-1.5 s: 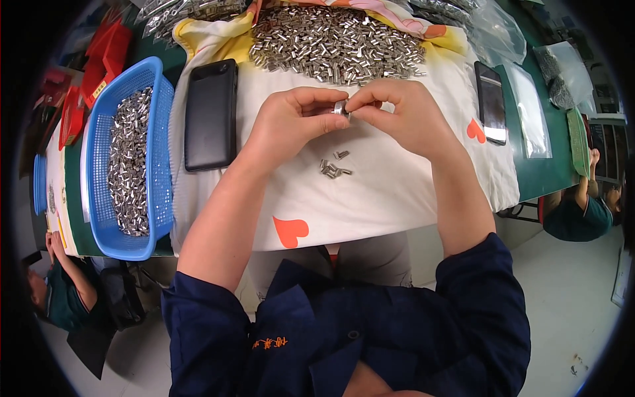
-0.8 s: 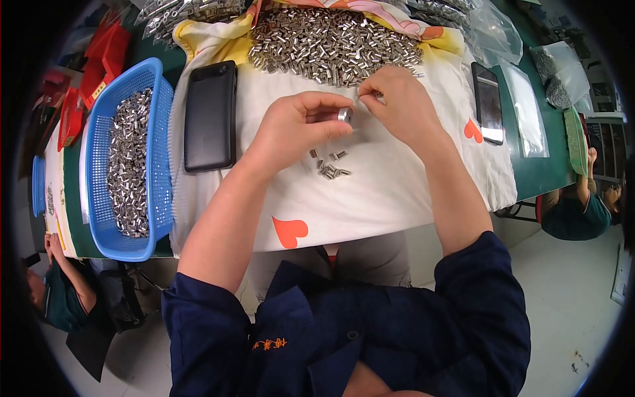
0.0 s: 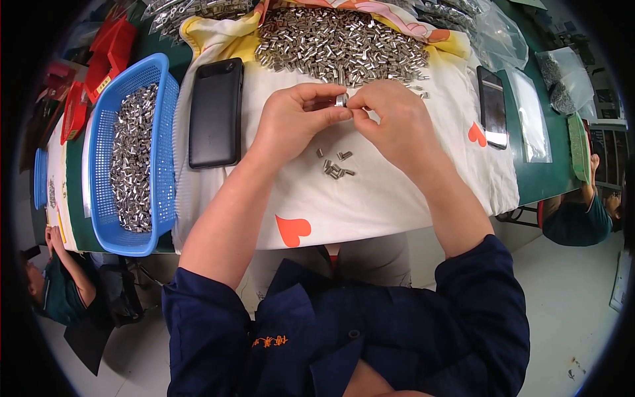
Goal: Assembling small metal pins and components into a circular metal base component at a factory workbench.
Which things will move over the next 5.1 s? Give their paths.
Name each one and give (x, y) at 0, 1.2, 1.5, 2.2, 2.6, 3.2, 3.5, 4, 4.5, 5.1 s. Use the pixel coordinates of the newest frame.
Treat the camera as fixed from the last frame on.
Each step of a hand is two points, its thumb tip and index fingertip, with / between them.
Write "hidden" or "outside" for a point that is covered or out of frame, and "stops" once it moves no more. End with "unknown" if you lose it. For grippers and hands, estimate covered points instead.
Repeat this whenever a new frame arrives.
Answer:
round silver metal ring base: (341, 100) (341, 99) (340, 98) (357, 128) (353, 123) (342, 101) (345, 100) (342, 99) (340, 101) (331, 98)
small metal pin: hidden (355, 92) (346, 101) hidden hidden hidden hidden hidden hidden hidden
small metal pin: hidden hidden hidden (358, 81) (352, 98) (349, 103) (352, 101) (350, 102) (347, 105) hidden
left hand: (343, 111)/(342, 92) (341, 108)/(341, 87) (341, 109)/(341, 89) (352, 142)/(358, 121) (350, 139)/(356, 118) (341, 111)/(342, 89) (343, 111)/(344, 90) (342, 109)/(343, 88) (338, 112)/(340, 88) (327, 102)/(331, 83)
right hand: (359, 106)/(360, 103) (367, 95)/(364, 93) (359, 103)/(357, 97) (368, 83)/(366, 77) (364, 98)/(362, 96) (359, 106)/(357, 99) (365, 105)/(362, 98) (364, 106)/(362, 99) (359, 107)/(357, 102) (368, 100)/(363, 94)

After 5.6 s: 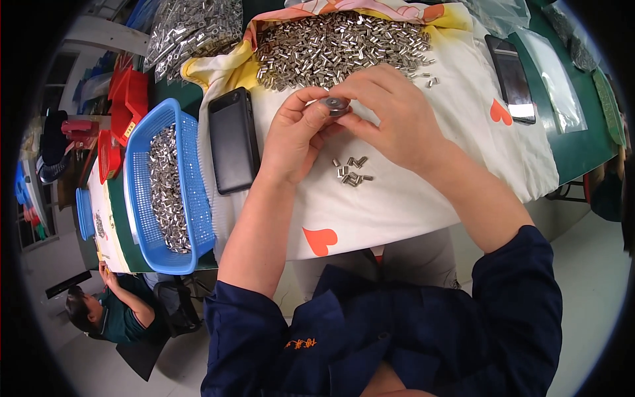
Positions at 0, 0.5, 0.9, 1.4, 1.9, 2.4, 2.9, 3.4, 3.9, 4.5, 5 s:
round silver metal ring base: (334, 105) (344, 109) (345, 107) (373, 74) outside outside outside (316, 89) (353, 117) (357, 122) (343, 104)
left hand: (321, 104)/(326, 93) (332, 111)/(330, 95) (333, 106)/(333, 99) (337, 111)/(337, 90) (339, 114)/(339, 93) (344, 117)/(343, 95) (344, 119)/(345, 97) (303, 90)/(319, 73) (352, 124)/(355, 99) (357, 138)/(355, 108) (345, 117)/(342, 89)
right hand: (348, 118)/(339, 93) (354, 115)/(352, 101) (353, 112)/(346, 99) (388, 76)/(386, 61) outside outside outside (326, 94)/(322, 86) (379, 70)/(381, 62) (377, 88)/(376, 87) (365, 103)/(360, 97)

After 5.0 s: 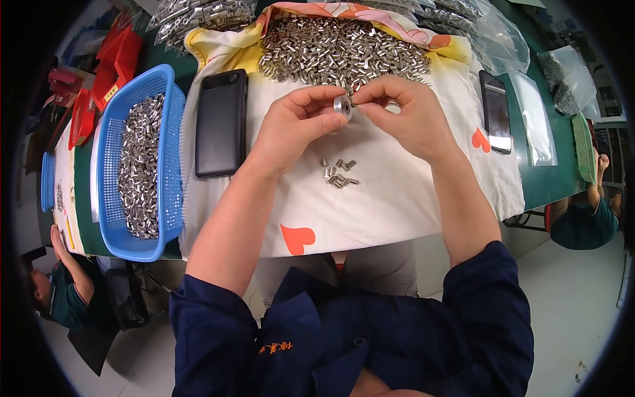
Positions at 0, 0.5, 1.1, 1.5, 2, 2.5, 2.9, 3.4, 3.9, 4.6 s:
round silver metal ring base: (342, 106) (343, 110) (353, 121) (345, 112) (344, 119) (354, 126) (342, 108) (340, 108) (351, 125) (347, 115)
left hand: (342, 119)/(343, 92) (343, 123)/(345, 99) (351, 135)/(354, 111) (345, 122)/(345, 99) (348, 130)/(348, 108) (353, 139)/(357, 115) (341, 118)/(341, 96) (341, 120)/(340, 98) (349, 135)/(350, 112) (346, 126)/(346, 104)
right hand: (364, 110)/(360, 103) (365, 113)/(364, 107) (381, 95)/(379, 91) (365, 112)/(362, 108) (365, 117)/(359, 110) (363, 102)/(362, 100) (362, 114)/(359, 106) (359, 114)/(358, 108) (372, 109)/(371, 104) (370, 115)/(368, 110)

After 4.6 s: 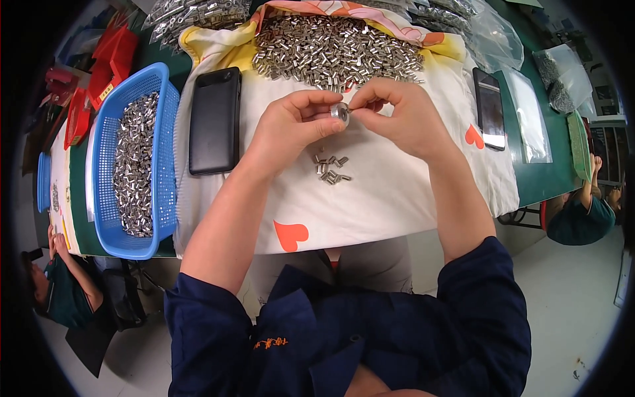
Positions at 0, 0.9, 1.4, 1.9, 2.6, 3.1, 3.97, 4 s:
round silver metal ring base: (339, 112) (348, 134) (336, 109) (339, 114) (342, 114) (336, 107) (343, 121) (343, 121)
left hand: (338, 122)/(339, 101) (347, 145)/(350, 124) (336, 119)/(336, 97) (340, 122)/(339, 103) (342, 125)/(343, 103) (336, 115)/(335, 94) (341, 131)/(342, 112) (341, 131)/(342, 111)
right hand: (362, 111)/(361, 106) (384, 89)/(383, 84) (358, 112)/(355, 106) (357, 116)/(356, 108) (367, 90)/(364, 88) (358, 108)/(352, 102) (390, 99)/(389, 94) (390, 100)/(388, 95)

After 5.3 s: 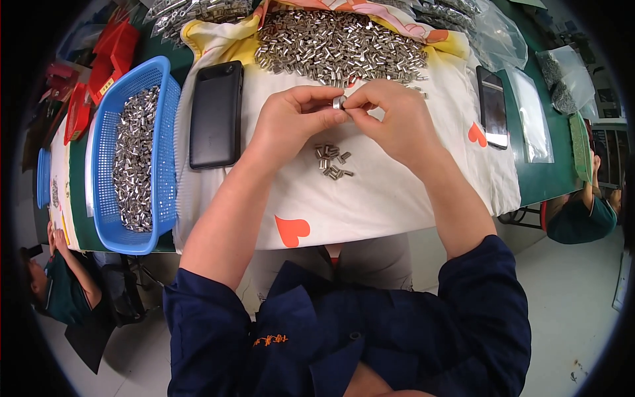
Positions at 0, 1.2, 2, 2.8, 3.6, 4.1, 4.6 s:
round silver metal ring base: (338, 103) (340, 104) (344, 113) (342, 107) (350, 119) (343, 105) (339, 103)
small metal pin: hidden hidden hidden hidden hidden (357, 91) (344, 105)
left hand: (340, 113)/(340, 96) (340, 114)/(341, 94) (343, 122)/(344, 102) (341, 118)/(342, 98) (347, 127)/(349, 108) (342, 117)/(344, 95) (341, 114)/(341, 95)
right hand: (358, 111)/(356, 105) (363, 106)/(359, 102) (363, 108)/(359, 100) (372, 99)/(369, 96) (371, 104)/(370, 97) (368, 95)/(364, 92) (357, 107)/(354, 100)

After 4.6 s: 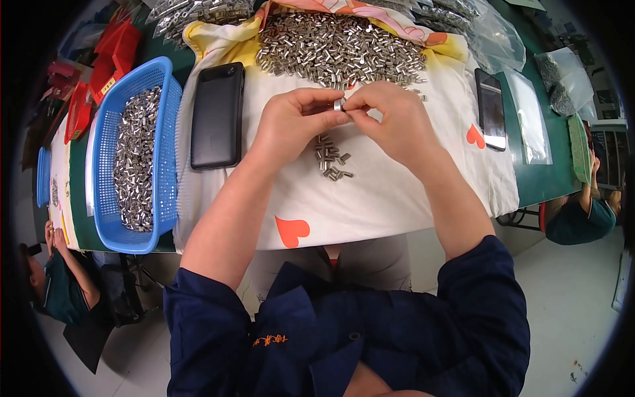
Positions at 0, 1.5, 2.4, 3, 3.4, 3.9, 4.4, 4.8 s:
round silver metal ring base: (339, 105) (343, 109) (340, 103) (340, 110) (352, 134) (338, 102) (339, 106) (340, 107)
small metal pin: hidden hidden hidden hidden (344, 91) (344, 103) (344, 108) (347, 108)
left hand: (341, 115)/(341, 97) (342, 116)/(343, 97) (340, 110)/(339, 92) (341, 118)/(342, 99) (352, 146)/(356, 128) (337, 111)/(338, 91) (340, 115)/(340, 95) (340, 117)/(341, 98)
right hand: (357, 109)/(354, 102) (360, 112)/(358, 103) (362, 103)/(361, 99) (357, 108)/(356, 102) (354, 92)/(351, 83) (358, 105)/(354, 99) (356, 111)/(353, 104) (356, 106)/(354, 99)

